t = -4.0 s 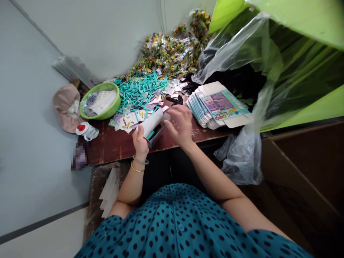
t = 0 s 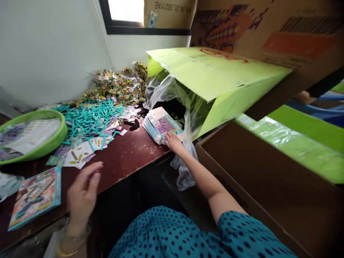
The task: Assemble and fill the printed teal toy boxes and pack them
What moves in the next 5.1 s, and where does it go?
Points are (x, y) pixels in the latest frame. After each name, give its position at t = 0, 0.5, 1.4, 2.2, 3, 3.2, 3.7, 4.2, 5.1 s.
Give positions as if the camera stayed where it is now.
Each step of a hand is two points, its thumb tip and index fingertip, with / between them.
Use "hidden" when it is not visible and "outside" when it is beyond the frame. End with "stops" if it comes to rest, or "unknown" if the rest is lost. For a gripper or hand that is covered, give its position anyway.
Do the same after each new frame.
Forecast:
printed teal toy box: (165, 126) (123, 167) (133, 201) (130, 205) (129, 210) (129, 212) (134, 164) (129, 160) (121, 166)
left hand: (96, 174)/(97, 165) (122, 170)/(119, 164) (122, 194)/(113, 180) (113, 186)/(117, 174) (112, 196)/(113, 195) (110, 196)/(112, 196) (90, 186)/(95, 180) (127, 182)/(126, 171) (134, 177)/(132, 166)
right hand: (166, 142)/(165, 133) (141, 199)/(131, 192) (142, 187)/(142, 170) (127, 176)/(126, 173) (125, 184)/(120, 184) (131, 183)/(127, 184) (134, 179)/(134, 163) (142, 170)/(143, 157) (136, 192)/(135, 171)

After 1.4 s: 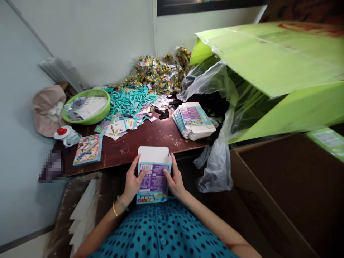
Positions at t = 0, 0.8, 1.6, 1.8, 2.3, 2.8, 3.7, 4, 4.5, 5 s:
printed teal toy box: (153, 178) (149, 181) (146, 183) (146, 184) (158, 148) (155, 143) (147, 146) (147, 146) (143, 143) (141, 142)
left hand: (146, 168)/(140, 155) (139, 160)/(143, 151) (138, 166)/(138, 167) (136, 167)/(137, 168) (124, 153)/(128, 150) (150, 161)/(151, 152) (156, 160)/(156, 150) (155, 159)/(156, 152) (148, 157)/(150, 151) (147, 156)/(149, 149)
right hand: (164, 169)/(166, 155) (152, 156)/(151, 153) (150, 161)/(145, 161) (155, 162)/(151, 162) (159, 160)/(161, 146) (165, 156)/(168, 144) (156, 172)/(159, 154) (156, 170)/(154, 160) (175, 132)/(172, 129) (161, 126)/(161, 123)

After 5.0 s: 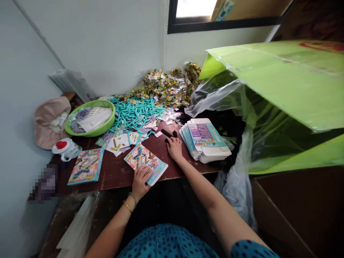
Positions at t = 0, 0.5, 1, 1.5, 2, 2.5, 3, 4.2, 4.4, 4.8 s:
printed teal toy box: (146, 163) (147, 165) (148, 165) (146, 163) (144, 162) (144, 162) (143, 164) (134, 165) (131, 162) (130, 161)
black studded toy plate: (169, 134) (169, 156) hidden hidden hidden hidden hidden hidden hidden hidden
small pale purple packet: (158, 134) (158, 134) (150, 143) (159, 151) (170, 161) (176, 171) (176, 174) hidden hidden hidden
left hand: (151, 180)/(154, 171) (155, 183)/(155, 173) (154, 182)/(155, 174) (153, 181)/(154, 172) (151, 179)/(153, 171) (151, 178)/(153, 171) (138, 173)/(140, 170) (143, 180)/(146, 171) (142, 176)/(142, 168) (145, 178)/(142, 166)
right hand: (168, 144)/(168, 139) (169, 168)/(170, 165) (153, 145)/(151, 142) (150, 150)/(147, 144) (170, 172)/(167, 163) (176, 178)/(174, 172) (177, 179)/(174, 176) (158, 131)/(155, 128) (152, 127)/(151, 128) (163, 132)/(162, 133)

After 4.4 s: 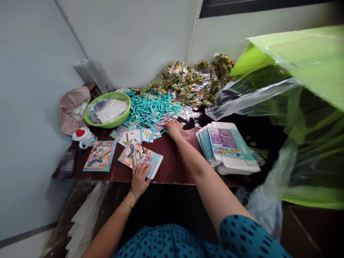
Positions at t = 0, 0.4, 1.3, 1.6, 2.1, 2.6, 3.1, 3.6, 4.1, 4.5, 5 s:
white pickaxe instruction card: hidden (171, 127) (169, 190) (167, 197) (177, 167) (177, 155) stops
black studded toy plate: (186, 123) (186, 123) (186, 123) (186, 123) (186, 122) (184, 130) (180, 164) (183, 162) (181, 165) (180, 167) (186, 179)
clear bag of yellow and green bricks: hidden hidden hidden hidden hidden hidden hidden hidden (185, 193) (176, 202) (176, 182)
left hand: (150, 175)/(151, 166) (153, 178)/(151, 165) (171, 194)/(173, 188) (168, 201)/(173, 190) (179, 166)/(178, 162) (184, 185)/(185, 178) (180, 165)/(180, 160) (180, 167)/(182, 161) unknown
right hand: (165, 125)/(164, 125) (177, 132)/(175, 133) (180, 135)/(178, 134) (165, 131)/(164, 132) (185, 128)/(190, 120) (186, 135)/(185, 133) (187, 151)/(184, 148) (185, 100)/(183, 104) (196, 177)/(196, 184) (181, 208)/(179, 194) (179, 184)/(187, 169)

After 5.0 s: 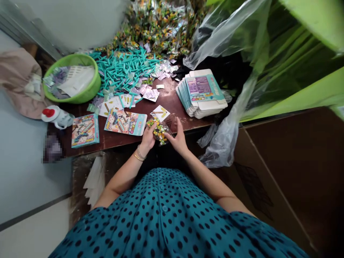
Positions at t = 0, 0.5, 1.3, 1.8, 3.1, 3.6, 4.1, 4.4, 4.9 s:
printed teal toy box: (126, 122) (118, 120) (120, 124) (119, 129) (118, 125) stops
white pickaxe instruction card: (160, 113) (160, 113) (160, 113) (154, 130) hidden hidden hidden hidden hidden
black studded toy plate: (167, 127) (176, 123) (179, 117) (174, 108) (165, 105) (155, 127) stops
clear bag of yellow and green bricks: (160, 132) (173, 127) (172, 117) (173, 112) (155, 130) (154, 129) (156, 129) (155, 126) (151, 123)
teal T-shaped plastic tool: hidden hidden hidden hidden hidden hidden hidden (155, 95) (151, 121)
small pink packet: hidden hidden hidden hidden hidden hidden hidden (160, 103) (172, 119)
left hand: (159, 123)/(159, 121) (130, 127)/(127, 121) (122, 132)/(125, 127) (111, 133)/(115, 130) (151, 120)/(153, 119) (153, 122)/(153, 120) stops
right hand: (162, 133)/(169, 120) (175, 129)/(176, 126) (173, 121)/(179, 111) (150, 141)/(149, 131) (160, 122)/(159, 111) (155, 121)/(152, 117) (141, 76)/(138, 78) (159, 98)/(157, 94) (155, 130)/(153, 121)

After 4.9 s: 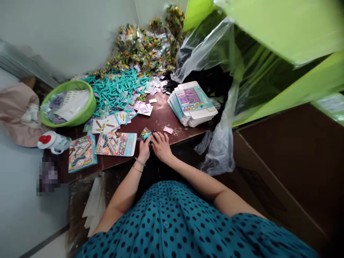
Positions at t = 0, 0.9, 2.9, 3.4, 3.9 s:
black studded toy plate: (152, 138) (162, 152) (164, 149) (168, 151) (168, 153)
clear bag of yellow and green bricks: (148, 136) (156, 150) (162, 148) (167, 150) (167, 150)
teal T-shaped plastic tool: (147, 135) (159, 147) (159, 146) (164, 148) (164, 150)
right hand: (153, 144)/(150, 135) (164, 153)/(164, 145) (164, 150)/(164, 143) (169, 152)/(169, 145) (169, 155)/(169, 148)

